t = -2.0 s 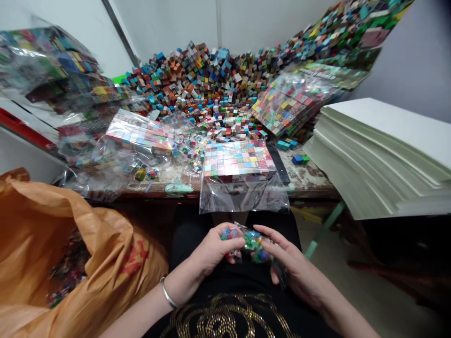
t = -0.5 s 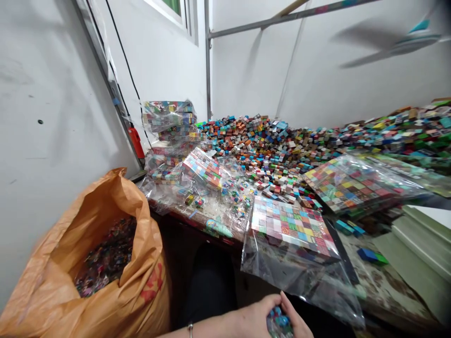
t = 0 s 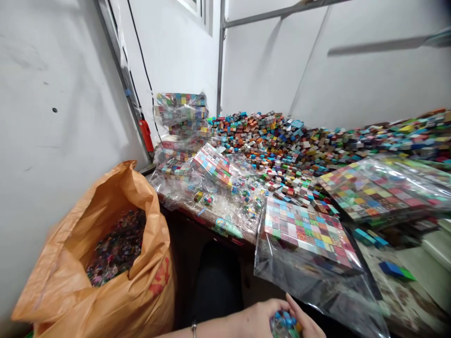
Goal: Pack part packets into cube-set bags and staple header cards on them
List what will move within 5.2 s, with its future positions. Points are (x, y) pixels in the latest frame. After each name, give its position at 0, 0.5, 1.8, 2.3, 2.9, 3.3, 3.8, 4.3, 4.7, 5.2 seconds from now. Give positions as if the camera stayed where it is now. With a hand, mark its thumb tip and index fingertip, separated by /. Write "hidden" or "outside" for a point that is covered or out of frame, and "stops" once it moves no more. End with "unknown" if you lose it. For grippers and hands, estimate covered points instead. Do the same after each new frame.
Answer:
bunch of part packets with blue and red pieces: (285, 325) (243, 300) (211, 283) (211, 280) (211, 282) (211, 279) (212, 277) (213, 275) (221, 294) (239, 317)
bunch of part packets with green and yellow pieces: hidden hidden hidden hidden hidden hidden (264, 194) (279, 182) (352, 284) outside
left hand: outside/(293, 313) outside/(255, 289) (217, 296)/(219, 271) (217, 298)/(219, 271) (219, 298)/(219, 271) (220, 294)/(219, 268) unknown

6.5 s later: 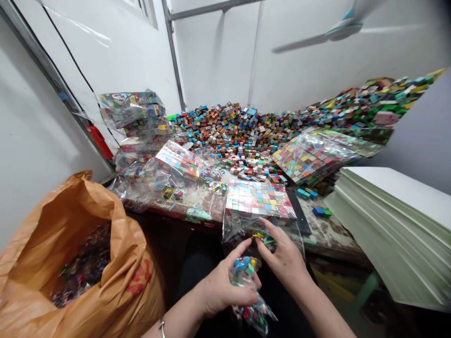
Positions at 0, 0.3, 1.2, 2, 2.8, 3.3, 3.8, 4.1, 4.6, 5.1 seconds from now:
clear bag with colourful cube set: (259, 204) (259, 202) (260, 207) (272, 227) (251, 260) (243, 260) (231, 267) (239, 263) (257, 252) (248, 235)
bunch of part packets with blue and red pieces: (247, 286) (254, 248) (227, 250) (191, 211) (187, 242) (183, 228) (178, 219) (190, 217) (229, 257) (205, 225)
bunch of part packets with green and yellow pieces: (264, 241) (269, 228) (293, 259) (331, 241) (286, 265) (275, 258) (274, 250) (291, 258) (287, 239) (283, 219)
left hand: (257, 302)/(247, 242) (266, 254)/(251, 222) (230, 253)/(231, 232) (204, 213)/(194, 188) (194, 243)/(193, 220) (190, 227)/(188, 209) (183, 219)/(179, 203) (196, 222)/(195, 200) (237, 261)/(240, 238) (216, 223)/(214, 209)
right hand: (260, 238)/(261, 218) (261, 223)/(266, 207) (290, 259)/(284, 237) (313, 232)/(304, 211) (273, 256)/(274, 252) (267, 250)/(268, 247) (269, 242)/(271, 241) (279, 245)/(281, 244) (278, 236)/(279, 232) (279, 219)/(278, 216)

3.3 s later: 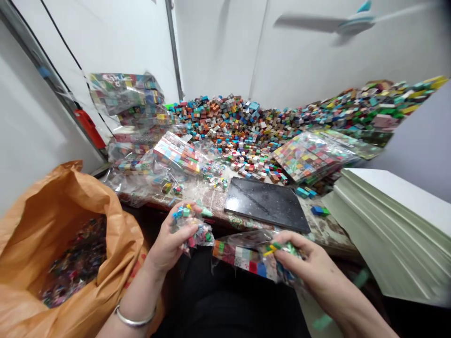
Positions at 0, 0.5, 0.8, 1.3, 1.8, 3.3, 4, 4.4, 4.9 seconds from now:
clear bag with colourful cube set: (245, 256) (231, 260) (241, 254) (258, 245) (248, 228) (259, 238) (263, 237) (249, 233) (237, 232)
bunch of part packets with blue and red pieces: (190, 226) (184, 217) (199, 217) (238, 256) (212, 223) (255, 236) (259, 229) (241, 229) (226, 231)
bunch of part packets with green and yellow pieces: (285, 258) (281, 249) (299, 257) (293, 238) (288, 218) hidden (272, 269) (278, 225) (267, 232)
left hand: (197, 226)/(194, 206) (189, 217)/(184, 199) (206, 222)/(204, 198) (247, 262)/(248, 237) (224, 221)/(220, 207) (247, 239)/(255, 232) (262, 238)/(259, 224) (223, 216)/(224, 201) (220, 213)/(226, 217)
right hand: (277, 251)/(276, 246) (276, 242)/(276, 240) (288, 245)/(286, 243) (284, 235)/(284, 231) (285, 217)/(283, 215) (274, 261)/(264, 262) (283, 273)/(270, 269) (271, 227)/(264, 224) (223, 237)/(221, 218)

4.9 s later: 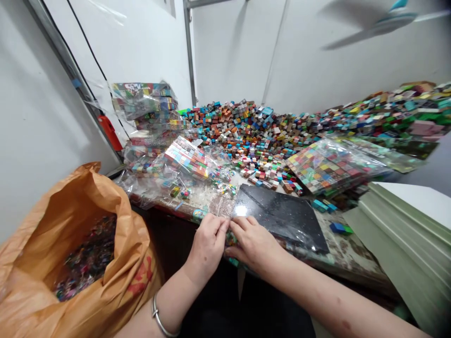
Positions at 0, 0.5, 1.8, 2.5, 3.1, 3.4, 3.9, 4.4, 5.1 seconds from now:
clear bag with colourful cube set: (243, 246) (254, 251) (261, 248) (255, 252) (253, 269) (250, 265) (249, 258) (254, 249) (252, 244)
bunch of part packets with blue and red pieces: (231, 244) (240, 245) (233, 238) (240, 245) (229, 251) (229, 244) (231, 247) (240, 242) (241, 238)
bunch of part packets with green and yellow pieces: (276, 251) (266, 255) (274, 247) (271, 255) (269, 289) (269, 281) (268, 270) (270, 253) (268, 248)
left hand: (225, 225)/(231, 228) (224, 223)/(230, 226) (223, 222)/(231, 219) (222, 222)/(230, 221) (225, 224)/(231, 226) (224, 221)/(231, 222) (223, 215)/(229, 216) (222, 214)/(228, 215) (237, 255)/(233, 213)
right hand: (228, 250)/(227, 228) (273, 249)/(261, 233) (232, 268)/(220, 248) (281, 256)/(280, 262) (241, 254)/(238, 248) (235, 249)/(230, 234) (229, 230)/(227, 233) (277, 268)/(292, 278) unknown

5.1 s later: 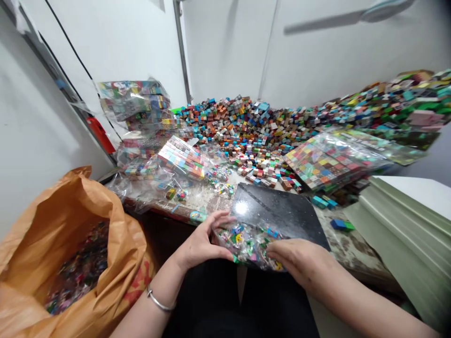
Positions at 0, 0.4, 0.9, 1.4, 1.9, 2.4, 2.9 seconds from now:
clear bag with colourful cube set: (250, 247) (257, 246) (257, 249) (253, 270) (251, 273) (251, 274) (229, 270)
bunch of part packets with blue and red pieces: (238, 241) (243, 243) (242, 245) (238, 256) (236, 261) (235, 261) (224, 264)
bunch of part packets with green and yellow pieces: (266, 251) (271, 251) (273, 254) (272, 271) (272, 276) (271, 275) hidden
left hand: (234, 260)/(230, 214) (229, 232)/(229, 230) (220, 234)/(224, 233) (214, 229)/(221, 236) (214, 236)/(220, 241) (207, 233)/(217, 234) (207, 237)/(218, 234)

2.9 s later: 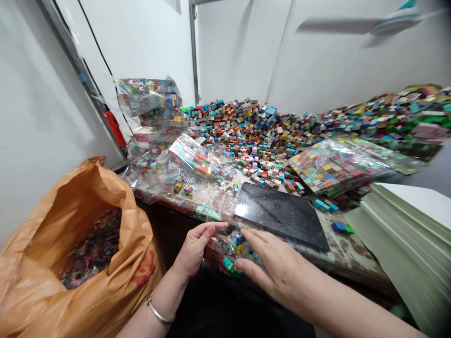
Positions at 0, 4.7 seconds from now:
clear bag with colourful cube set: (236, 257) (262, 263)
bunch of part packets with blue and red pieces: (231, 252) (247, 253)

